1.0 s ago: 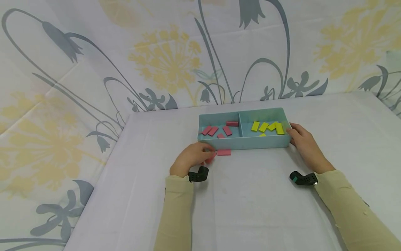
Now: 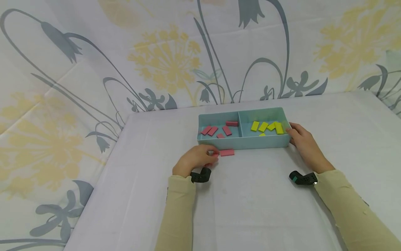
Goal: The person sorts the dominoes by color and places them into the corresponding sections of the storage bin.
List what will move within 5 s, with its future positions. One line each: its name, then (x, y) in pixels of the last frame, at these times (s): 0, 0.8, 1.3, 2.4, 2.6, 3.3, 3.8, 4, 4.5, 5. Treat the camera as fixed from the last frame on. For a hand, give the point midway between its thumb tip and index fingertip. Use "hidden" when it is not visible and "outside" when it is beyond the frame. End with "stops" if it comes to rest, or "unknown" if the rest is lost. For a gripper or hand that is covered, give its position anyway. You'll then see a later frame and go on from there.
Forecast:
pink domino: hidden (215, 158) (217, 159) (216, 163) (216, 168) (215, 168) (217, 166) (217, 166) (222, 164) (223, 163)

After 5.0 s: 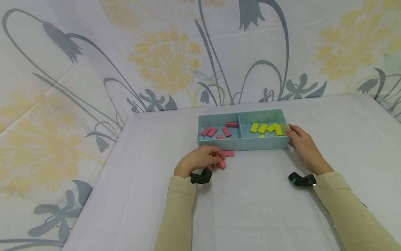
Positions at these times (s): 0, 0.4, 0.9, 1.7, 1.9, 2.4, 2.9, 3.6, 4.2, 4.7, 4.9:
pink domino: (222, 164) (221, 162) (220, 155) (222, 143) (220, 134) (226, 124) (235, 126) (234, 128) stops
left hand: (224, 159) (224, 156) (222, 151) (220, 137) (219, 131) (227, 126) (239, 129) (247, 131) (232, 130) (227, 143) (223, 146)

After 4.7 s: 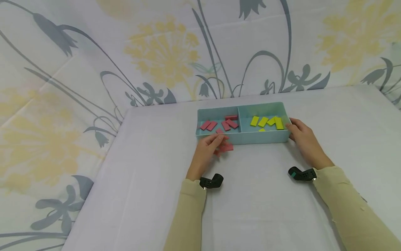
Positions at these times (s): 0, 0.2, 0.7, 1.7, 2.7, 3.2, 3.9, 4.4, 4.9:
left hand: (227, 138) (222, 141) (220, 149) (222, 149) (228, 156) (229, 156) (228, 159) stops

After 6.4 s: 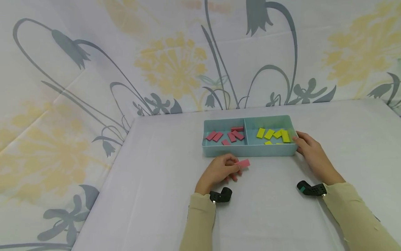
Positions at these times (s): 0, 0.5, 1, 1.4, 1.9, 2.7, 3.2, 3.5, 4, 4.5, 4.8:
pink domino: (242, 164) (237, 160) (234, 156) (236, 159) (229, 151) (230, 145) (234, 143) (235, 144) (239, 141) hidden hidden
left hand: (241, 165) (239, 161) (236, 156) (235, 158) (228, 153) (229, 146) (235, 145) (235, 143) (237, 143) (237, 143) (234, 143)

